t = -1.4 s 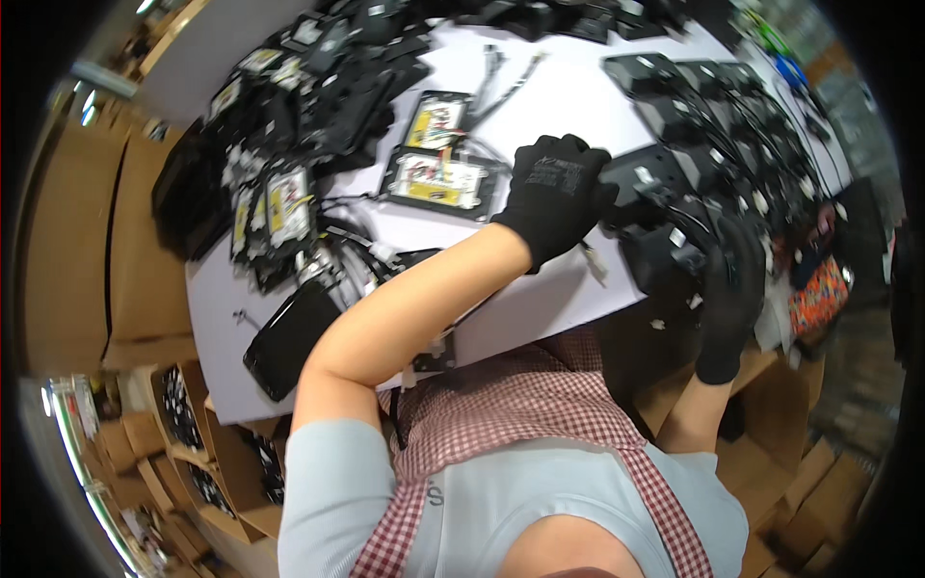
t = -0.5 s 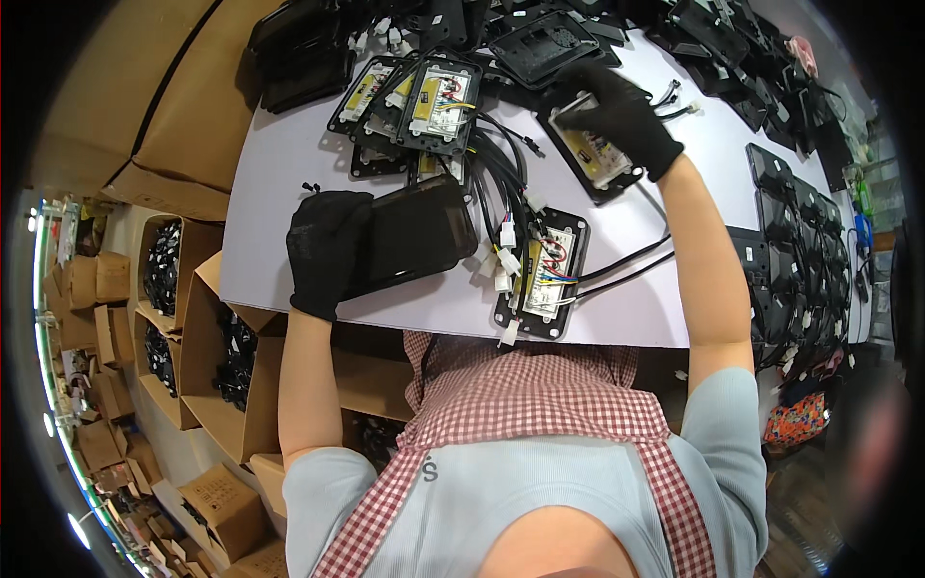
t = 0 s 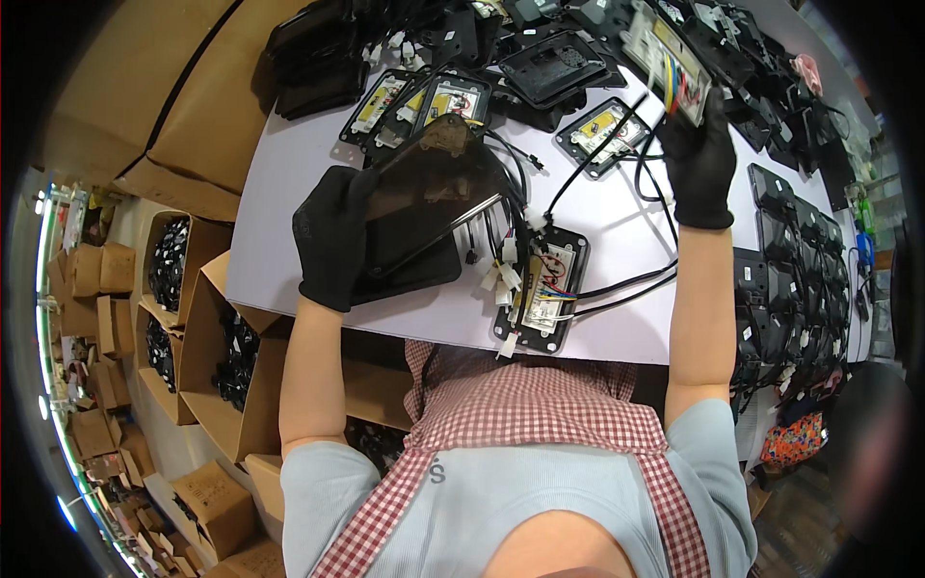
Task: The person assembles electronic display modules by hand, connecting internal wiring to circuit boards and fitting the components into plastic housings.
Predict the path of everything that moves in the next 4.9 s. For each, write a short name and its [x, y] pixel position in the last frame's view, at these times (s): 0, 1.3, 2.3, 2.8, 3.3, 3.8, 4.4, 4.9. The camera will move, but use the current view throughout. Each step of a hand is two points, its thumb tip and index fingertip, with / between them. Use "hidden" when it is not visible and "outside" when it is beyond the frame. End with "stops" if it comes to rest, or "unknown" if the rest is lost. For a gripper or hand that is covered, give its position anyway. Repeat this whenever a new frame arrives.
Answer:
wired circuit board module in black frame: [669, 65] [566, 254] [578, 225] [561, 229] [561, 222] [554, 254] [583, 195] [566, 195]
tinted glossy display cover: [429, 188] [548, 177] [571, 172] [576, 180] [583, 185] hidden hidden hidden
left hand: [363, 180]/[363, 183] [463, 186]/[459, 158] [492, 245]/[498, 206] [480, 238]/[484, 221] [480, 223]/[480, 199] [512, 248]/[527, 225] [509, 200]/[521, 167] [546, 225]/[571, 256]
right hand: [714, 104]/[695, 85] [658, 213]/[623, 190] [646, 212]/[651, 181] [657, 190]/[624, 197] [662, 190]/[650, 168] [550, 236]/[563, 211] [641, 191]/[622, 177] [608, 181]/[606, 178]

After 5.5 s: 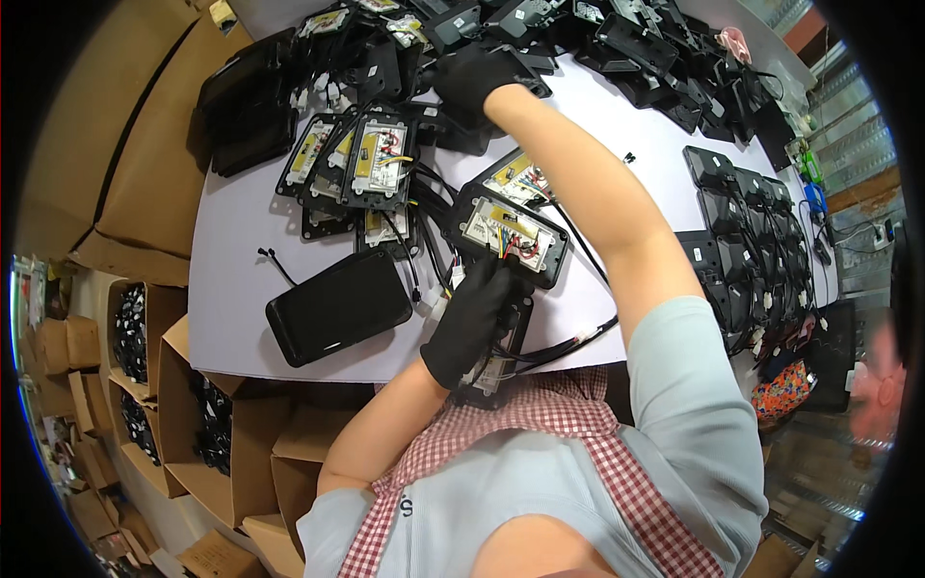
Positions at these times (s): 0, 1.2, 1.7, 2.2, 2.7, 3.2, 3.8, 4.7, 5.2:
wired circuit board module in black frame: [507, 236] [485, 224] hidden hidden hidden hidden hidden hidden hidden
black plastic rear housing with bracket: [460, 82] [536, 231] [497, 222] [495, 221] [533, 257] [544, 260] [550, 245] [498, 183] [540, 157]
left hand: [509, 267]/[520, 266] [501, 287]/[499, 262] [488, 282]/[488, 274] [487, 267]/[489, 231] [497, 300]/[508, 206] [522, 324]/[507, 212] [510, 268]/[502, 199] [447, 169]/[456, 186] [507, 123]/[498, 154]
right hand: [441, 92]/[447, 75] [539, 283]/[560, 213] [521, 275]/[514, 203] [530, 271]/[507, 207] [549, 315]/[570, 191] [540, 344]/[564, 180] [534, 300]/[544, 208] [566, 203]/[583, 181] [528, 276]/[532, 250]

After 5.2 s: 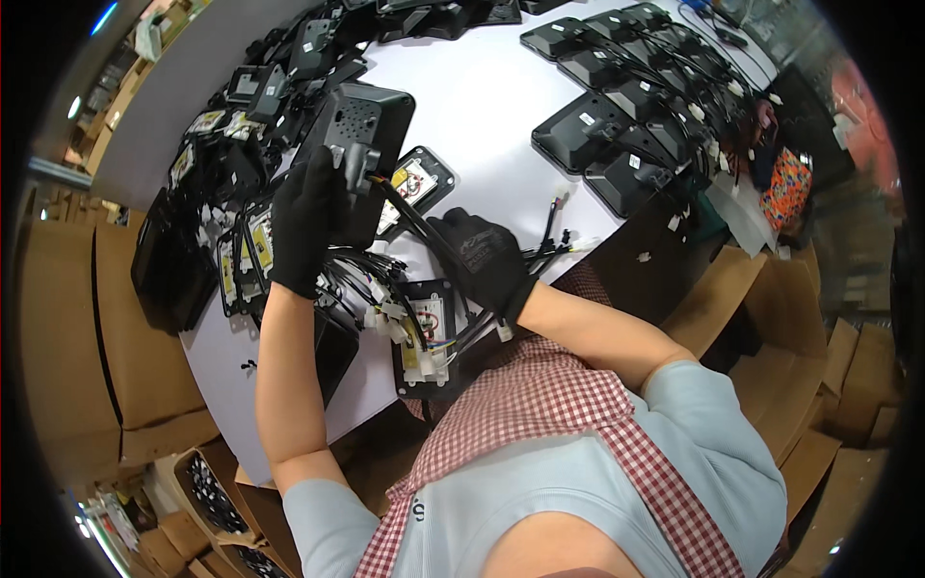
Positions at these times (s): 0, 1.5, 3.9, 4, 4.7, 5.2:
wired circuit board module in black frame: [409, 189] [409, 189] [425, 267] [418, 261] [400, 259] hidden
tinted glossy display cover: [334, 354] hidden [337, 260] [334, 258] [341, 245] hidden
black plastic rear housing with bracket: [360, 156] [530, 98] stops
left hand: [320, 152]/[339, 176] [408, 124]/[399, 121] [298, 308]/[316, 281] [302, 311]/[319, 284] [324, 299]/[334, 284] [377, 277]/[366, 257]
right hand: [445, 248]/[433, 225] [582, 192]/[572, 167] [436, 158]/[418, 172] [438, 157]/[418, 171] [423, 164]/[408, 181] [359, 286]/[356, 253]

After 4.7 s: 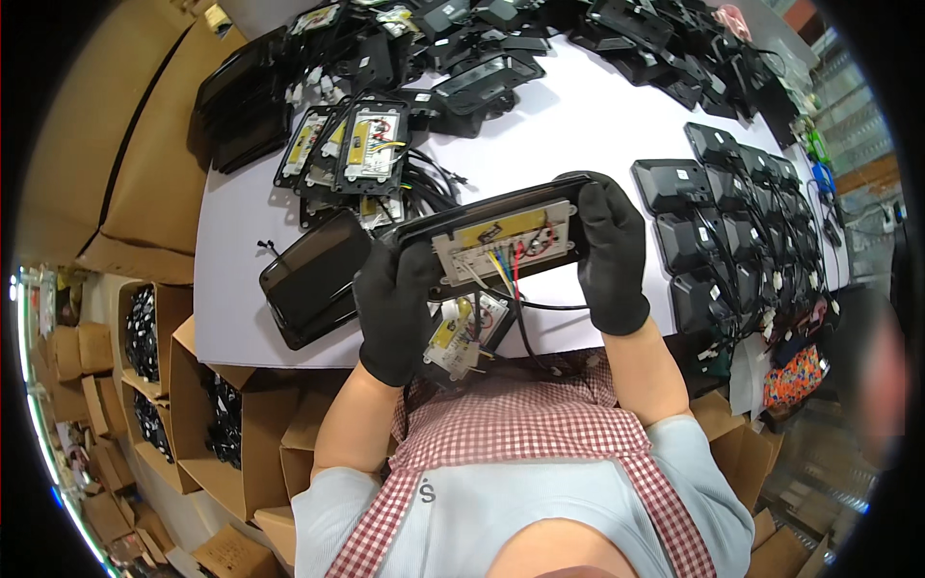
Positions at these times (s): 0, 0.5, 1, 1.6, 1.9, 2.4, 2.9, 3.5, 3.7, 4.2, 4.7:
wired circuit board module in black frame: hidden hidden hidden [540, 165] [542, 211] [567, 217] [543, 218] [541, 216] [534, 222] hidden hidden
wired circuit board module in black frame: [503, 246] hidden hidden [547, 167] [546, 211] [569, 217] [544, 217] [542, 216] [535, 222] hidden hidden
black plastic rear housing with bracket: [487, 81] [487, 81] [487, 81] [487, 81] [487, 81] [512, 80] [522, 129] [554, 177] [532, 170] [522, 195] [531, 194]
left hand: [419, 239]/[429, 229] [483, 252]/[484, 227] [496, 258]/[498, 238] [436, 186]/[486, 162] [517, 240]/[505, 231] [530, 245]/[523, 239] [511, 247]/[508, 243] [513, 253]/[511, 242] [512, 252]/[513, 242] [510, 242]/[512, 233] [516, 233]/[511, 229]
right hand: [590, 184]/[562, 186] [470, 252]/[487, 220] [490, 248]/[504, 225] [592, 179]/[587, 178] [573, 207]/[577, 219] [543, 62]/[560, 47] [521, 146]/[514, 127] [573, 217]/[555, 165] [557, 218]/[549, 167] [536, 253]/[535, 192] [538, 252]/[544, 194]

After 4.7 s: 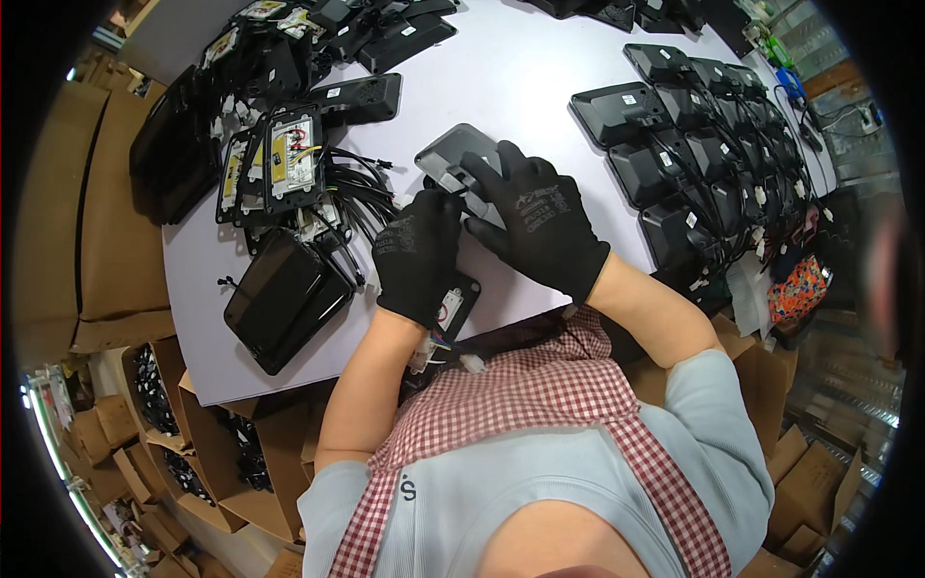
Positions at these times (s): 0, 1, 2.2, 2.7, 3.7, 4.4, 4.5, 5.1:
black plastic rear housing with bracket: [460, 163] [488, 156] [509, 200] [561, 182] [576, 165] [543, 154] [549, 149] [585, 65]
left hand: [453, 208]/[448, 206] [464, 206]/[459, 206] [467, 209]/[480, 164] [508, 239]/[501, 149] [532, 223]/[501, 117] [528, 138]/[508, 126] [519, 146]/[528, 121] [590, 49]/[558, 52]
right hand: [481, 223]/[472, 160] [483, 221]/[490, 163] [512, 238]/[499, 169] [559, 231]/[592, 120] [562, 206]/[571, 140] [577, 138]/[578, 116] [606, 129]/[585, 111] [695, 163]/[686, 128]

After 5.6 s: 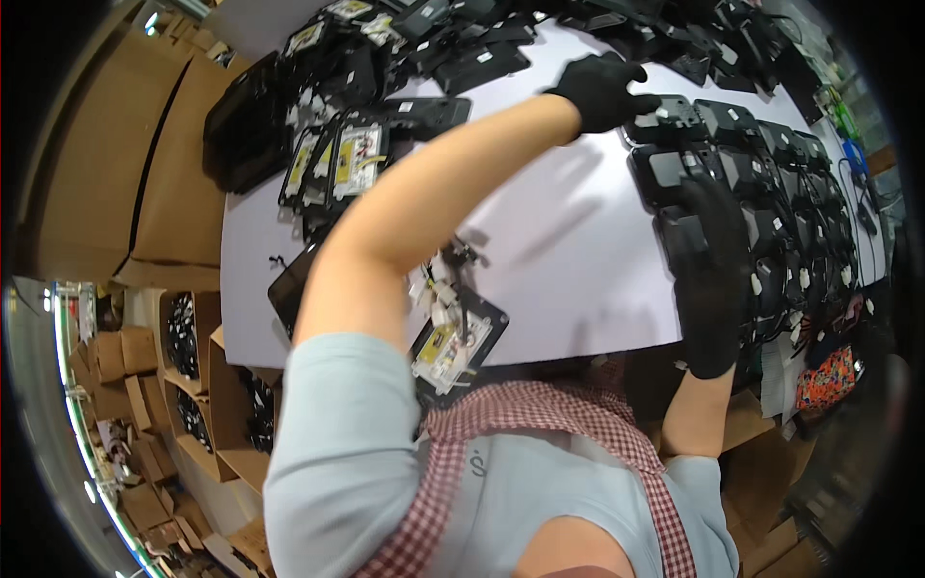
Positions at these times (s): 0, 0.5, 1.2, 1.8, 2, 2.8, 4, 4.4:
wired circuit board module in black frame: [455, 344] [455, 344] [496, 327] [498, 346] [504, 312] [527, 267] [511, 289] [504, 311]
tinted glossy display cover: [291, 289] [335, 279] [350, 222] [446, 232] [477, 251] [517, 229] [493, 257] hidden
left hand: [650, 107]/[635, 82] [306, 280]/[304, 265] [313, 253]/[322, 242] [486, 258]/[512, 233] [448, 277]/[497, 258] [460, 284]/[464, 261] [465, 284]/[463, 259] [472, 297]/[470, 274]
right hand: [680, 230]/[692, 191] [500, 282]/[508, 268] [557, 317]/[548, 290] [579, 276]/[551, 240] [579, 258]/[555, 243] [605, 242]/[612, 215] [528, 250]/[529, 215] [487, 265]/[493, 261]

